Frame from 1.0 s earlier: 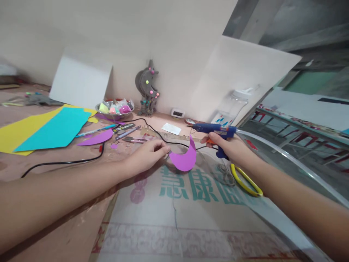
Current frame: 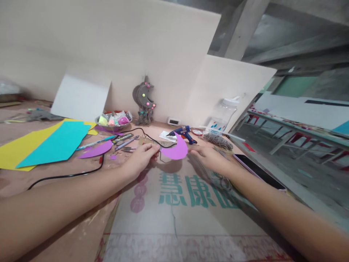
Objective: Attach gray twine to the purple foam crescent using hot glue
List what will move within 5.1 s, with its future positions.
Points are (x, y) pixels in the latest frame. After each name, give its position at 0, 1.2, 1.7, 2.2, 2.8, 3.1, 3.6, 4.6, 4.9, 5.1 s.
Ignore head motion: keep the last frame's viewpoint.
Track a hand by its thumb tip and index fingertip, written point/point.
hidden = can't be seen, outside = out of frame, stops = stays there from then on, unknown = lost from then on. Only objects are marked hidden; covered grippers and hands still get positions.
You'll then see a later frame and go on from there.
purple foam crescent: (179, 151) (179, 173) (186, 182) (186, 183) (191, 190) (197, 188) (198, 187) (198, 186) (191, 163) (190, 157)
gray twine strand: (161, 155) (171, 167) (178, 162) (181, 167) (186, 166) (178, 167) (174, 170) (174, 173) (169, 159) (168, 154)
left hand: (162, 146)/(156, 156) (168, 158)/(164, 166) (172, 166)/(167, 173) (171, 165)/(166, 173) (172, 170)/(168, 176) (172, 168)/(167, 175) (172, 168)/(167, 175) (173, 170)/(167, 177) (167, 156)/(164, 163) (165, 152)/(165, 158)
right hand: (191, 151)/(187, 153) (175, 169)/(169, 172) (185, 154)/(183, 156) (195, 163)/(194, 167) (196, 151)/(196, 155) (187, 157)/(182, 152) (176, 173)/(176, 168) (174, 171)/(176, 172) (189, 159)/(184, 158) (196, 157)/(190, 160)

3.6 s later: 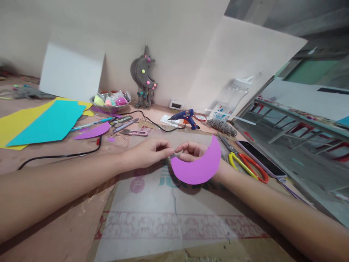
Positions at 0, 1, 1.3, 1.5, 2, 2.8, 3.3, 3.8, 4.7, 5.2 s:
blue hot glue gun: (185, 115) (185, 115) (185, 115) (185, 115) (185, 115) (185, 115) (185, 115) (185, 115) (213, 133) (203, 153)
purple foam crescent: (201, 170) (201, 170) (195, 146) (194, 141) (175, 176) (175, 175) (174, 172) (174, 174) (174, 173) (173, 177)
gray twine strand: (176, 154) (176, 156) (171, 142) (171, 137) (176, 147) (177, 149) (179, 150) (177, 152) (177, 152) (174, 151)
left hand: (174, 151)/(169, 158) (175, 153)/(168, 160) (169, 138)/(166, 146) (167, 135)/(166, 141) (173, 141)/(167, 151) (172, 142)/(169, 151) stops
right hand: (179, 156)/(177, 151) (177, 154)/(178, 155) (192, 143)/(187, 141) (201, 140)/(194, 143) (187, 166)/(180, 167) (179, 151)/(177, 150) (193, 139)/(189, 143) (187, 124)/(190, 119) (202, 143)/(200, 145) (195, 160)/(199, 160)

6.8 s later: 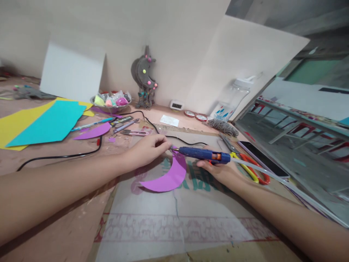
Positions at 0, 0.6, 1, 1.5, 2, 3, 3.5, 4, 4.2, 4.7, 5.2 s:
blue hot glue gun: (204, 154) (205, 153) (205, 152) (206, 148) (206, 114) (183, 113) stops
purple foam crescent: (174, 178) (175, 178) (175, 179) (176, 179) (176, 178) (176, 178) (177, 179) (177, 184) (177, 185) (176, 189) (177, 191)
left hand: (172, 143)/(167, 152) (171, 143)/(168, 152) (172, 143)/(167, 151) (173, 145)/(171, 153) (173, 143)/(170, 153) (173, 144)/(170, 152) (173, 145)/(169, 155) (174, 149)/(170, 157) (175, 149)/(168, 157) (175, 153)/(169, 160) (176, 154)/(170, 162)
right hand: (196, 162)/(203, 162) (196, 158)/(198, 158) (196, 157)/(199, 157) (198, 152)/(200, 155) (201, 119)/(201, 121) (185, 150)/(180, 134) (189, 150)/(189, 153) (186, 144)/(185, 147) (186, 146)/(185, 149) (184, 148)/(183, 151) (184, 148)/(183, 150)

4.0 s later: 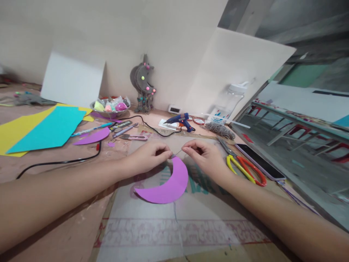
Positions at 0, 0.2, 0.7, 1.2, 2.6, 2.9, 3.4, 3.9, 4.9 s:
purple foam crescent: (175, 188) (175, 188) (175, 193) (176, 195) (190, 144) (186, 149) (191, 143) (188, 143) (191, 153)
gray twine strand: (178, 152) (178, 153) (177, 155) (177, 155) (169, 141) (173, 151) (170, 151) (168, 152) (168, 154)
left hand: (172, 153)/(168, 161) (173, 153)/(166, 161) (173, 157)/(167, 164) (174, 158)/(168, 166) (168, 138)/(165, 148) (172, 147)/(167, 156) (169, 142)/(168, 149) (167, 141)/(167, 148) (170, 146)/(167, 153)
right hand: (184, 148)/(183, 151) (184, 150)/(183, 152) (182, 152)/(181, 154) (182, 152)/(180, 154) (195, 147)/(198, 150) (188, 162)/(188, 163) (195, 148)/(200, 152) (195, 138)/(198, 142) (178, 127)/(180, 127)

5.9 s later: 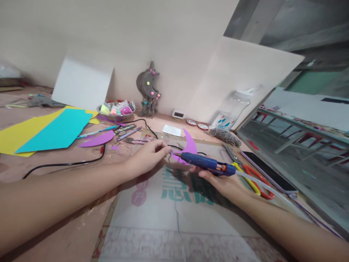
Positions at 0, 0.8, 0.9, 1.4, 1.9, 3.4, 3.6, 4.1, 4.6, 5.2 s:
blue hot glue gun: (207, 163) (204, 163) (204, 163) (204, 162) (203, 163) hidden (202, 114) (185, 122) stops
purple foam crescent: (190, 148) (186, 151) (186, 152) (184, 151) (186, 151) (191, 158) (191, 158) (189, 151) (185, 142) (186, 155)
gray twine strand: (170, 156) (169, 158) (168, 158) (168, 157) (168, 158) (171, 158) (170, 158) (170, 154) (169, 149) (177, 162)
left hand: (171, 148)/(165, 156) (171, 148)/(166, 156) (171, 148)/(167, 156) (171, 148)/(167, 156) (171, 148)/(166, 156) (173, 150)/(169, 157) (172, 150)/(168, 157) (171, 145)/(166, 152) (169, 138)/(164, 149) (173, 149)/(168, 157)

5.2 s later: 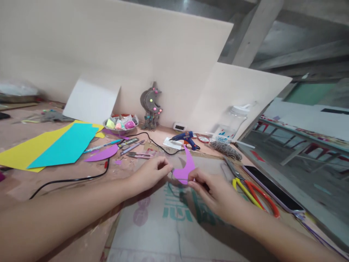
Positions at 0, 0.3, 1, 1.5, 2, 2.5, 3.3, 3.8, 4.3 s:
purple foam crescent: (187, 172) (188, 180) (194, 195) (194, 196) (198, 195) (202, 195) (203, 206) (205, 198) (204, 199)
gray twine strand: (178, 179) (184, 177) (189, 178) (190, 173) (187, 176) (185, 176) (191, 184) (181, 181) (180, 184)
left hand: (174, 165)/(169, 173) (175, 171)/(171, 178) (176, 178)/(173, 184) (177, 178)/(173, 184) (177, 178)/(172, 183) (176, 179)/(173, 185) (178, 182)/(173, 187) (181, 179)/(172, 186) (177, 182)/(173, 187)
right hand: (191, 183)/(190, 185) (193, 178)/(192, 180) (202, 164)/(197, 163) (205, 159)/(199, 155) (196, 167)/(189, 162) (192, 168)/(187, 164) (203, 157)/(199, 152) (184, 180)/(177, 169) (180, 183)/(181, 185)

